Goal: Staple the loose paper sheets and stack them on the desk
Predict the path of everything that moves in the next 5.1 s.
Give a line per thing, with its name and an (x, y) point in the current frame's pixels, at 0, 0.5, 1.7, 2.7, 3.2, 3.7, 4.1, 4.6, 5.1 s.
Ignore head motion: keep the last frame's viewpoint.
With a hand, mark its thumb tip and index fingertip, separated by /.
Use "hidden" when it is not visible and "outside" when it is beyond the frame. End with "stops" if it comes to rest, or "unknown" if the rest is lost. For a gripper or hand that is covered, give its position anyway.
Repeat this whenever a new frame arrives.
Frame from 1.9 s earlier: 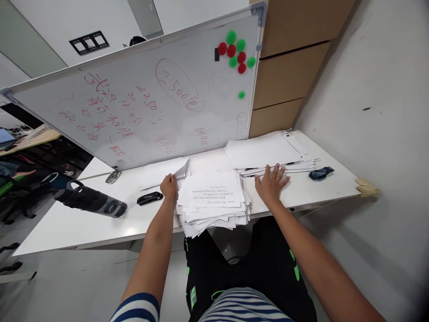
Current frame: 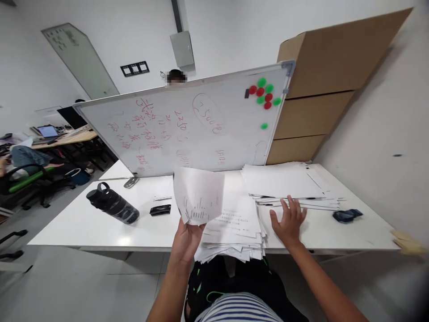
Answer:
black stapler: (160, 210) (160, 210) (160, 210) (166, 210) (166, 211) (168, 211) (172, 209) (175, 210) (176, 210)
set of printed paper sheets: (198, 196) (226, 225) (236, 214) (198, 210) (184, 216) (186, 218) (189, 216) (191, 214) (192, 213)
left hand: (183, 210)/(189, 197) (186, 237)/(201, 220) (194, 214)/(189, 201) (170, 212)/(164, 205) (171, 212)/(165, 205) (164, 209)/(168, 207) (172, 200)/(169, 206) stops
right hand: (272, 212)/(281, 198) (251, 231)/(243, 222) (258, 216)/(255, 211) (213, 202)/(213, 199) (194, 206)/(197, 208) (195, 202)/(199, 208) (197, 203)/(202, 211) stops

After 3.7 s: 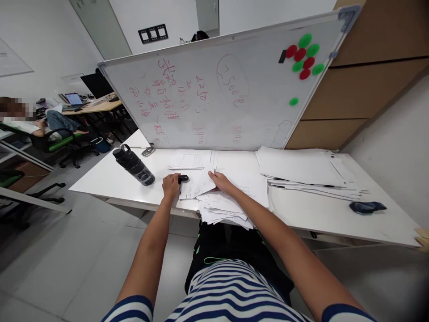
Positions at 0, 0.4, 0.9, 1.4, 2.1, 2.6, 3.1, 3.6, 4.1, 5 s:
set of printed paper sheets: (197, 184) (199, 183) (201, 184) (202, 183) (201, 182) (197, 184) (197, 184) (198, 183) (209, 177) (236, 194)
left hand: (177, 175)/(180, 175) (184, 169)/(181, 175) stops
right hand: (207, 171)/(210, 178) (208, 172)/(213, 181) (210, 173)/(216, 182) (210, 172)/(215, 182) (209, 174)/(212, 182) (208, 176)/(213, 183) (208, 178)/(209, 182) (210, 179)/(211, 182) (226, 172)/(225, 176) (267, 186)/(277, 183)

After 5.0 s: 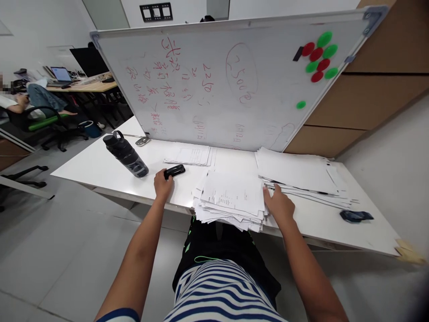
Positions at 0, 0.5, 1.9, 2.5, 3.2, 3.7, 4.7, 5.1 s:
set of white paper sheets: (188, 154) (188, 154) (190, 152) (190, 152) (190, 151) (192, 149) (245, 177) (230, 190)
left hand: (170, 176)/(167, 169) (184, 168)/(181, 160) (198, 160)/(197, 156) (195, 154)/(194, 158) (199, 158)/(197, 157) (195, 151)/(194, 156) (200, 175)/(210, 166) (212, 185)/(208, 180)
right hand: (264, 188)/(274, 185) (269, 190)/(277, 180) (268, 188)/(276, 180) (268, 188)/(275, 181) (267, 188)/(275, 181) (268, 188)/(274, 181) (267, 184)/(259, 179) (248, 190)/(245, 187)

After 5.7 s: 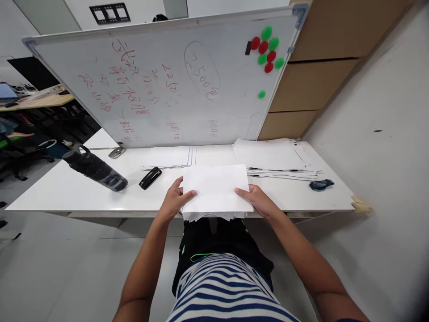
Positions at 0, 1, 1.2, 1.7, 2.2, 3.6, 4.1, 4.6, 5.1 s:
black stapler: (150, 178) (152, 177) (160, 177) (161, 177) (162, 179) (163, 175) (160, 177) stops
set of white paper sheets: (217, 189) (214, 181) (200, 177) (191, 178) (183, 179) stops
left hand: (195, 191)/(185, 177) (153, 178)/(147, 176) (158, 179)/(153, 176) (160, 181)/(156, 176) (161, 182)/(159, 174) (168, 162)/(160, 159) (169, 164)/(163, 160) stops
right hand: (235, 188)/(231, 189) (228, 181)/(227, 183) (212, 173)/(214, 179) (199, 172)/(202, 174) (193, 169)/(195, 164) (196, 167)/(201, 174) stops

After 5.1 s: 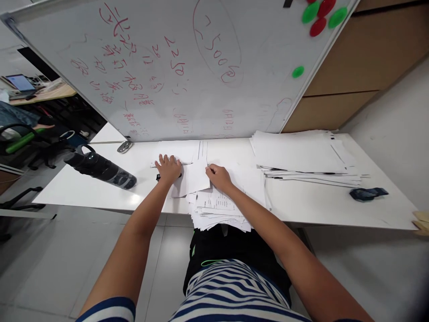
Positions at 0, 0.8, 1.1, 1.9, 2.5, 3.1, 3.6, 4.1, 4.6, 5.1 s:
black stapler: (169, 176) (167, 175) (167, 175) (169, 175) (169, 175) (158, 182) (140, 188) (145, 187) stops
set of white paper sheets: (192, 179) (187, 181) (194, 168) (225, 183) (227, 191) stops
set of white paper sheets: (178, 151) (178, 151) (178, 151) (178, 151) (178, 151) (178, 151) (178, 151) (173, 152) (173, 151) (169, 149)
left hand: (178, 161)/(173, 157) (162, 183)/(155, 174) (163, 183)/(155, 174) (163, 182)/(156, 173) (164, 181)/(155, 174) (153, 190)/(146, 188) (156, 179)/(154, 172) (194, 159)/(187, 156) (186, 157)/(187, 159) (180, 155)/(179, 150)
right hand: (208, 169)/(213, 176) (203, 172)/(208, 179) (209, 160)/(210, 166) (252, 181)/(255, 193) (256, 191)/(259, 202) (273, 179)/(271, 185) (268, 180)/(268, 183) stops

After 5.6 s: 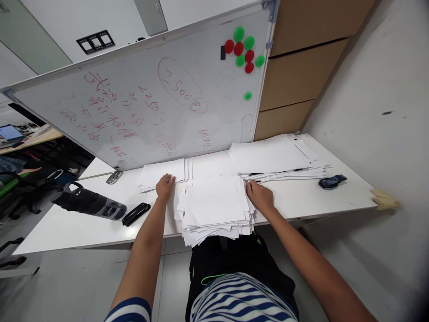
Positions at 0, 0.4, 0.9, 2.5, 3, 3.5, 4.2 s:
set of white paper sheets: (162, 174) (162, 172) (158, 162) (219, 212) (215, 206) (213, 206) (216, 212)
left hand: (173, 177)/(171, 176) (172, 177)/(171, 177) (160, 172)/(162, 175) (190, 226)/(196, 210) (192, 217)/(188, 209) (200, 220)/(195, 210) (196, 213)/(195, 206)
right hand: (248, 185)/(250, 187) (248, 185)/(251, 188) (248, 185)/(250, 187) (240, 219)/(261, 226) (249, 207)/(249, 190) (239, 201)/(239, 190) (239, 201)/(240, 196)

